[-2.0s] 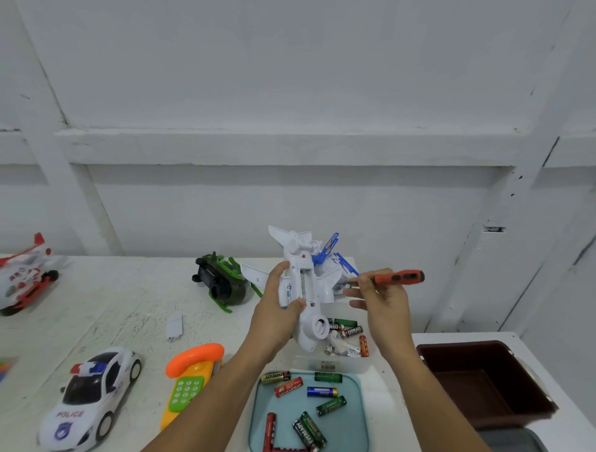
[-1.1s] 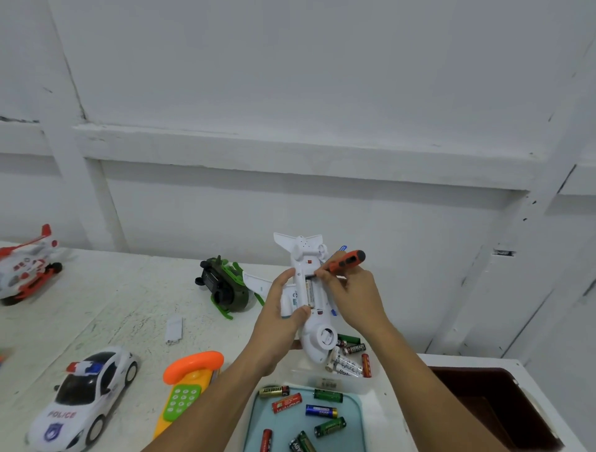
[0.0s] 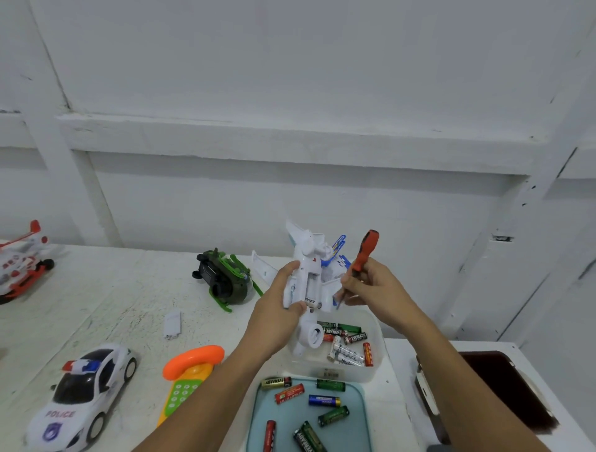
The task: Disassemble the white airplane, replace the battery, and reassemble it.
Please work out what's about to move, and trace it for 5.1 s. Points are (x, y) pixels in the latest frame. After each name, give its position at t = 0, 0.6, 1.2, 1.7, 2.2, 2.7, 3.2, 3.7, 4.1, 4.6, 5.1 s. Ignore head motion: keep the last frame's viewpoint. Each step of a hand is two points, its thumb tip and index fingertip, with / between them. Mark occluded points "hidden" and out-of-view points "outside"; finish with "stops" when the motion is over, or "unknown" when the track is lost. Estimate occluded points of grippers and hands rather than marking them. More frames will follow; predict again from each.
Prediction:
white toy airplane: (308, 284) (310, 283) (293, 281) (277, 294) (266, 313) (270, 325) (274, 331) (284, 335) (274, 328) (273, 315) (263, 302)
red-handled screwdriver: (359, 264) (344, 275) (372, 316) (382, 436) (365, 447) outside stops
green battery: (333, 416) (333, 416) (333, 416) (333, 416) (333, 416) (333, 419) (318, 379) (299, 332) (283, 328) (276, 311) (268, 299)
left hand: (303, 300)/(301, 259) (305, 308)/(307, 264) (292, 301)/(275, 260) (277, 317)/(254, 278) (262, 334)/(241, 289) (265, 346)/(246, 298) (271, 354)/(255, 303) (279, 358)/(268, 306) (274, 354)/(265, 301) (271, 338)/(264, 288) (261, 318)/(252, 273)
right hand: (343, 279)/(345, 279) (321, 284)/(323, 287) (367, 330)/(375, 332) (385, 445)/(395, 444) (376, 447)/(391, 445) (338, 422)/(324, 413) (338, 402)/(336, 401) (304, 335)/(307, 334) (288, 339)/(293, 349) (281, 330)/(278, 332) (273, 309)/(271, 300)

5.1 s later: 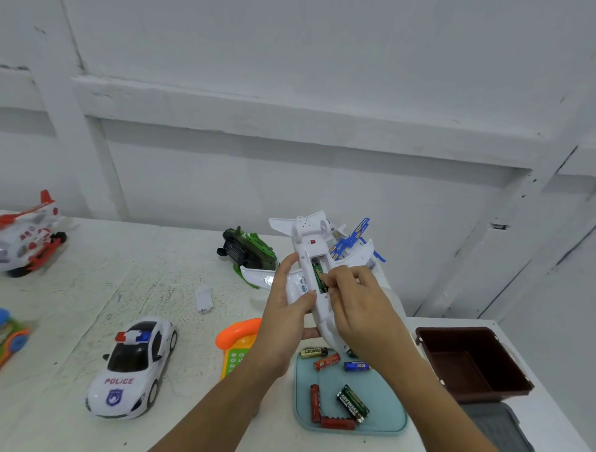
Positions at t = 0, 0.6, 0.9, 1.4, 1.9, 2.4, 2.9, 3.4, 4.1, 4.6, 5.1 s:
white toy airplane: (318, 278) (322, 282) (332, 286) (317, 287) (325, 296) (327, 295) (330, 289) (329, 282) (334, 279) (322, 279) (325, 289)
green battery: (319, 275) (322, 281) (331, 280) (313, 285) (320, 294) (323, 294) (327, 288) hidden hidden (317, 278) (320, 287)
green battery: (356, 401) (356, 401) (356, 401) (356, 401) (356, 400) (405, 319) (350, 287) (332, 281) (337, 282) (331, 284) (325, 287)
green battery: (364, 354) (364, 354) (364, 354) (364, 354) (364, 354) (364, 354) (364, 354) (364, 354) (364, 354) (364, 354) (373, 330)
left hand: (315, 292)/(306, 251) (320, 298)/(309, 257) (328, 300)/(318, 258) (311, 303)/(298, 264) (317, 314)/(302, 273) (319, 313)/(307, 269) (323, 303)/(314, 262) (323, 294)/(317, 253) (325, 295)/(321, 252) (314, 297)/(303, 255) (317, 306)/(306, 264)
right hand: (332, 283)/(324, 276) (337, 296)/(330, 288) (345, 293)/(337, 296) (384, 334)/(380, 332) (362, 395)/(345, 379) (409, 320)/(400, 316) (348, 272)/(351, 251) (328, 273)/(337, 271) (340, 271)/(330, 273) (369, 323)/(367, 325) (378, 364)/(353, 342)

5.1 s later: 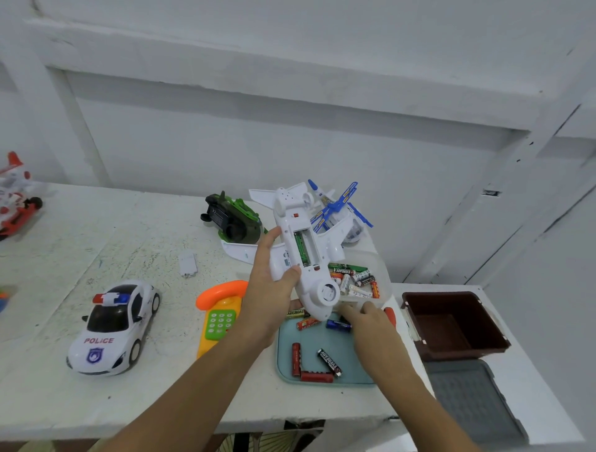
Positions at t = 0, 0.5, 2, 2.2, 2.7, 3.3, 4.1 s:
white toy airplane: (305, 250) (310, 251) (212, 217) (129, 213) (74, 214) (151, 202) (212, 199)
white battery cover: (187, 264) (187, 264) hidden hidden hidden (173, 169) (217, 195)
green battery: (301, 249) (306, 251) (207, 215) (123, 212) (69, 214) (147, 202) hidden
green battery: (305, 248) (310, 250) (206, 212) (120, 208) (62, 210) (140, 198) hidden
green battery: (354, 291) (365, 260) (217, 212) (134, 208) (79, 209) (155, 198) hidden
left hand: (297, 267)/(286, 224) (302, 270)/(292, 227) (208, 233)/(185, 192) (128, 232)/(93, 191) (75, 232)/(29, 196) (147, 221)/(117, 180) (210, 214)/(187, 174)
right hand: (360, 324)/(337, 303) (370, 264)/(378, 255) (253, 205)/(240, 207) (198, 195)/(189, 200) (188, 266)/(187, 260) (183, 181)/(182, 168) (226, 202)/(223, 187)

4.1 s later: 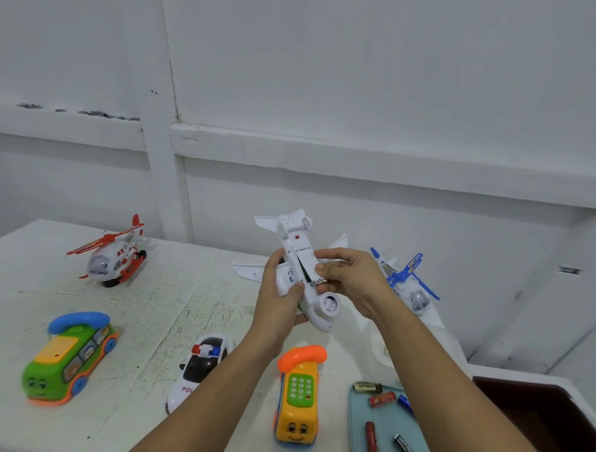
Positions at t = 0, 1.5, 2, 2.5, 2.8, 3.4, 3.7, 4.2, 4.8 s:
white toy airplane: (304, 268) (377, 285) (400, 300) (406, 308) (409, 316) (413, 318) (410, 319) (406, 317) (402, 317)
red-handled screwdriver: (488, 441) (488, 441) (488, 441) (488, 441) (487, 443) (534, 364) (537, 325) (503, 321) (491, 321)
white battery cover: (310, 266) (379, 276) (404, 291) (411, 302) (414, 311) (418, 314) (415, 314) (409, 312) (406, 312)
left hand: (301, 281)/(285, 246) (377, 288)/(360, 259) (401, 301)/(383, 269) (405, 310)/(387, 279) (408, 320)/(390, 287) (410, 324)/(393, 290) (408, 324)/(391, 291) (404, 322)/(386, 289) (401, 321)/(384, 289)
right hand: (316, 272)/(314, 258) (387, 283)/(391, 280) (408, 306)/(411, 302) (477, 324)/(473, 327) (471, 401)/(480, 398) (527, 341)/(528, 330) (498, 298)/(526, 280) (468, 297)/(498, 280) (481, 298)/(480, 285)

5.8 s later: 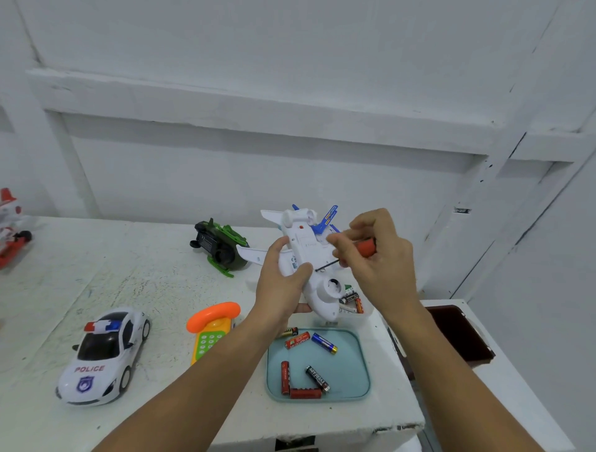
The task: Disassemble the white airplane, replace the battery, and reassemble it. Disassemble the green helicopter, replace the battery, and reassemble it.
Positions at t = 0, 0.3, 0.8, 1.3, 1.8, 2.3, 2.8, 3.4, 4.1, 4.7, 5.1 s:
white toy airplane: (309, 262) (313, 263) (309, 267) (313, 271) (316, 267) (270, 239) (202, 198) (123, 195) (103, 240) (101, 243) (103, 238)
red-handled screwdriver: (352, 253) (393, 245) (390, 362) (380, 362) stops
white battery cover: (309, 255) (313, 257) (309, 261) (315, 265) (318, 261) (279, 235) hidden hidden hidden hidden hidden
left hand: (309, 265)/(293, 236) (312, 268)/(296, 240) (310, 272)/(295, 245) (314, 276)/(298, 248) (312, 271)/(300, 243) (250, 221)/(262, 202) (168, 203)/(147, 183) (96, 194)/(82, 176) (75, 244)/(75, 228) (97, 228)/(104, 211) (199, 234)/(193, 237)
right hand: (329, 231)/(352, 228) (404, 215)/(417, 225) (378, 345)/(379, 327) (370, 349)/(374, 319) (373, 279)/(370, 276) (264, 269)/(279, 234) (211, 206)/(214, 193) (109, 192)/(119, 192) (78, 238)/(94, 245) (117, 221)/(137, 231) (221, 216)/(228, 217)

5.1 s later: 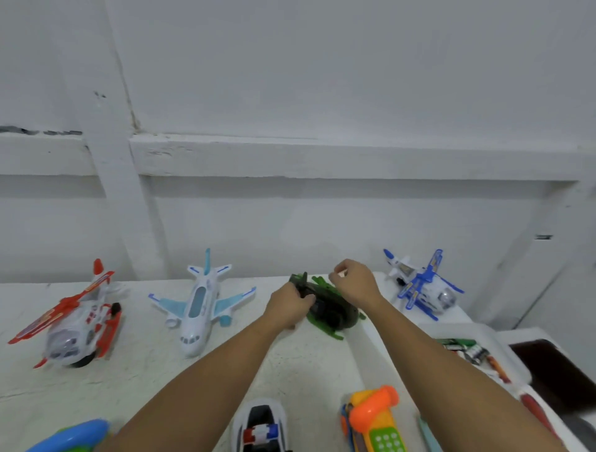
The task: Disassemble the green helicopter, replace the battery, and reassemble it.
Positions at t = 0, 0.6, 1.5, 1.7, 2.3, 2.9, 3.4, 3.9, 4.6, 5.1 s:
red-handled screwdriver: (542, 418) (542, 418) (542, 418) (542, 418) (548, 438) outside outside outside outside outside
green toy helicopter: (327, 304) (333, 299) (487, 315) (518, 355) (570, 433) outside outside outside outside (570, 410)
left hand: (310, 295)/(302, 298) (321, 301)/(313, 283) (502, 332)/(459, 286) (529, 379)/(500, 327) outside/(545, 394) outside/(569, 413) outside/(595, 412) outside/(580, 393) outside (583, 427)/(556, 366)
right hand: (331, 273)/(335, 272) (336, 296)/(341, 286) (506, 330)/(495, 313) (558, 376)/(538, 351) (563, 424)/(549, 401) outside outside outside outside outside

